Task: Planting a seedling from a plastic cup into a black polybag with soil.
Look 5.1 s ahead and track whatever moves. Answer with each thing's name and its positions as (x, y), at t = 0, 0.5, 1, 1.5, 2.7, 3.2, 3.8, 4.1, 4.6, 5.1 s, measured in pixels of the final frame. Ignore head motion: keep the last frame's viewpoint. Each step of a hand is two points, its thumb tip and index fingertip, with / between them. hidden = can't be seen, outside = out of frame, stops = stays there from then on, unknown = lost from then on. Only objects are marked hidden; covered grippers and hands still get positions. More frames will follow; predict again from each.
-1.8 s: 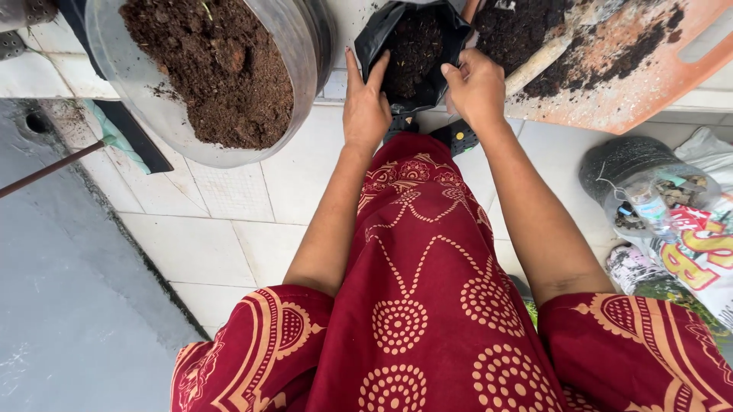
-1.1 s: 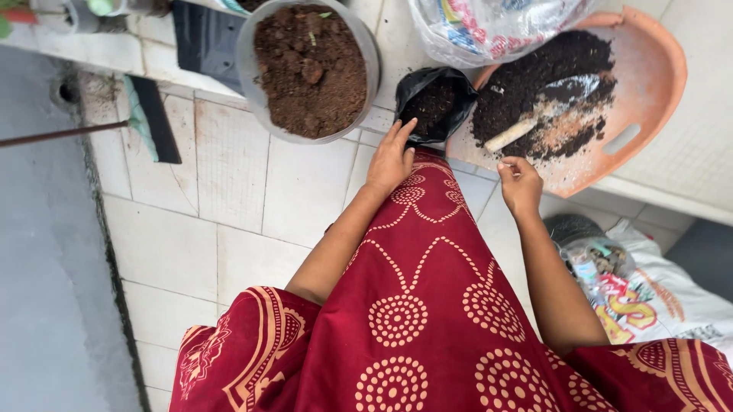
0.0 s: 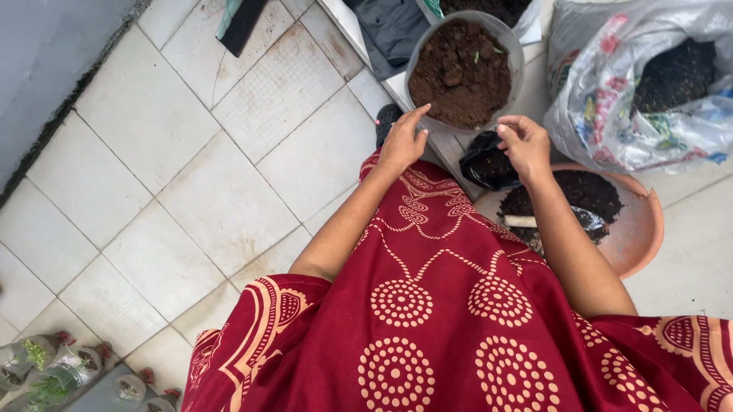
clear perforated plastic cup: hidden hidden outside outside outside outside outside outside outside (446, 35)
green leafy seedling with root ball: hidden hidden outside outside outside outside outside outside outside (453, 16)
left hand: (425, 131)/(427, 102) (345, 64)/(340, 37) (332, 11)/outside outside outside outside outside outside (451, 18)/outside (448, 31)/(437, 18)
right hand: (500, 127)/(500, 121) (410, 39)/(409, 34) outside outside outside outside outside outside (434, 36)/(454, 16) (445, 99)/(470, 57)

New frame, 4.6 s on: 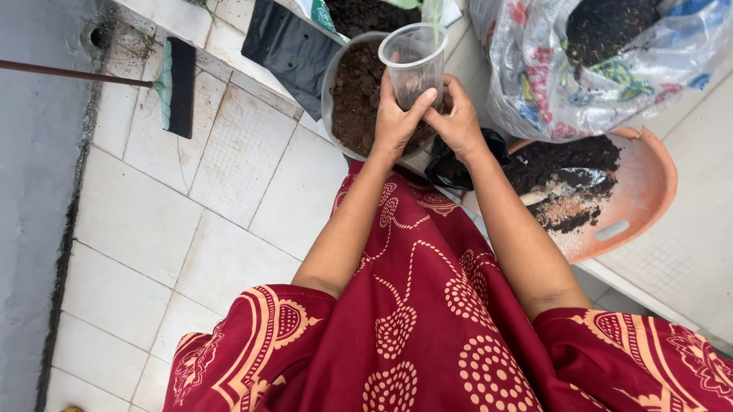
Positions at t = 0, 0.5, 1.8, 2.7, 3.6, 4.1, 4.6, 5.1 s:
clear perforated plastic cup: (415, 66) (428, 103) (439, 138) (439, 136) (423, 133) (430, 136) (431, 142) (441, 147)
green leafy seedling with root ball: (424, 23) (433, 94) (437, 137) (439, 133) (422, 134) (422, 132) (411, 135) (400, 140)
left hand: (430, 91)/(397, 54) (430, 99)/(413, 78) (453, 134)/(429, 103) (459, 159)/(432, 114) (453, 157)/(422, 113) (448, 160)/(417, 112) (424, 150)/(398, 111) (403, 125)/(402, 110)
right hand: (416, 108)/(431, 77) (445, 162)/(459, 112) (454, 174)/(470, 138) (472, 150)/(449, 142) (465, 147)/(439, 143) (472, 152)/(447, 140) (474, 155)/(452, 143) (493, 157)/(486, 139)

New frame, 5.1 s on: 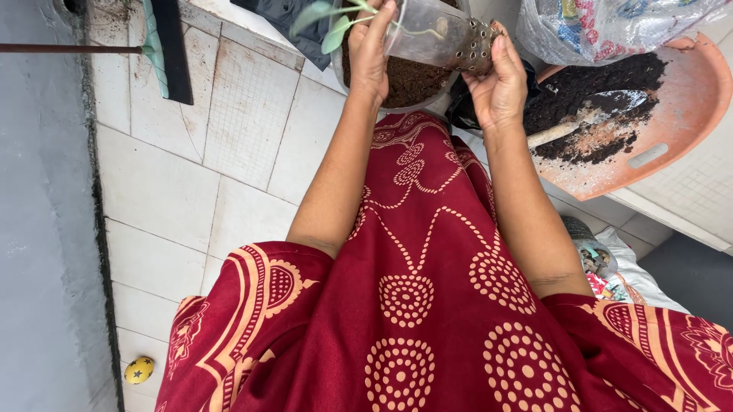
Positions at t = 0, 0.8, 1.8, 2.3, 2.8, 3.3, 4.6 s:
green leafy seedling with root ball: (384, 23) (376, 32) (371, 33) stops
left hand: (391, 10)/outside (376, 16)/(390, 8) (372, 17)/(391, 14) (373, 20)/(396, 16) (377, 19)/(397, 15) stops
right hand: (504, 40)/(497, 22) (500, 27)/(505, 10) (461, 48)/outside (432, 76)/(474, 11) (447, 62)/(481, 10) (476, 35)/(484, 7) (448, 54)/(472, 12)

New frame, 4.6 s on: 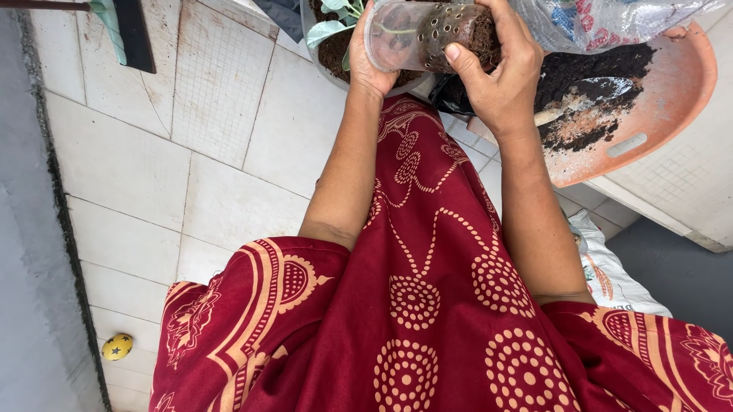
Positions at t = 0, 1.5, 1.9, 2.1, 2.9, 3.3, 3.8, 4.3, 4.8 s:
clear perforated plastic cup: (429, 37) (445, 31) (440, 29) (435, 29) (438, 29) (436, 28) (453, 24) (459, 21) (460, 24)
green leafy seedling with root ball: (366, 25) (365, 23) (358, 25) (356, 25) (360, 22) (353, 21) (353, 17) (352, 15) (341, 19)
left hand: (367, 7)/(392, 3) (365, 9)/(382, 13) (363, 11)/(381, 12) (360, 9)/(380, 8) (367, 2)/(385, 1) (350, 1)/(368, 3) outside outside outside
right hand: (449, 48)/(476, 3) (507, 20)/outside (502, 4)/outside (480, 27)/outside (458, 58)/(495, 5) (468, 50)/outside (491, 32)/outside (501, 27)/outside (512, 29)/outside

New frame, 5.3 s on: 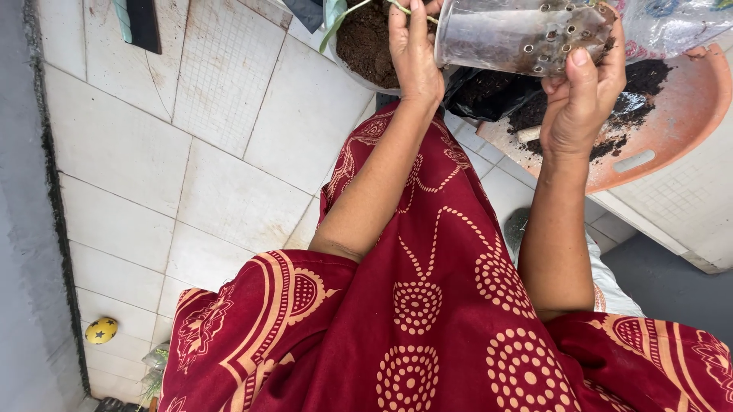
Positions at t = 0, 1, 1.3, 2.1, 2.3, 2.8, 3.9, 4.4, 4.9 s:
clear perforated plastic cup: (521, 37) (473, 27) (478, 29) (481, 31) (483, 32) (486, 32) (478, 36) (478, 17) hidden
green leafy seedling with root ball: (395, 9) (357, 10) (359, 9) (360, 9) (363, 8) (358, 8) (350, 16) (371, 8) (348, 10)
left hand: (414, 5)/outside (367, 1)/outside (394, 2)/outside (400, 1)/outside (407, 3)/outside (404, 2)/outside (365, 9)/outside outside (366, 9)/outside
right hand: (577, 52)/(594, 11) (518, 48)/outside (521, 49)/outside (529, 60)/(566, 5) (525, 58)/(559, 6) (539, 53)/(565, 5) (518, 61)/(544, 24) (446, 37)/outside (411, 28)/(412, 2)

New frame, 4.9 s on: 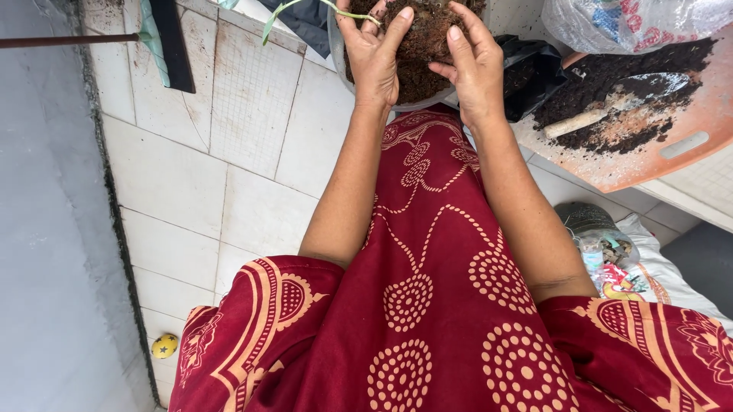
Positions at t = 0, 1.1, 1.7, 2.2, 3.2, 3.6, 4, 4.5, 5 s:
green leafy seedling with root ball: (389, 23) (495, 39) (473, 16) (449, 15) (504, 36) (512, 27) (501, 23) (492, 31) (506, 34)
black polybag with soil: (525, 78) (525, 78) (525, 78) (525, 78) (525, 78) (525, 78) outside outside outside
left hand: (406, 19)/outside (552, 68)/(518, 10) (540, 44)/outside (505, 33)/outside (510, 15)/outside (505, 16)/outside (509, 8)/outside (525, 6)/outside (502, 16)/outside
right hand: (454, 29)/(452, 3) (565, 77)/(557, 57) (527, 49)/(519, 33) (504, 27)/(497, 11) (517, 4)/outside (524, 1)/outside (538, 8)/outside (533, 14)/outside (537, 19)/outside

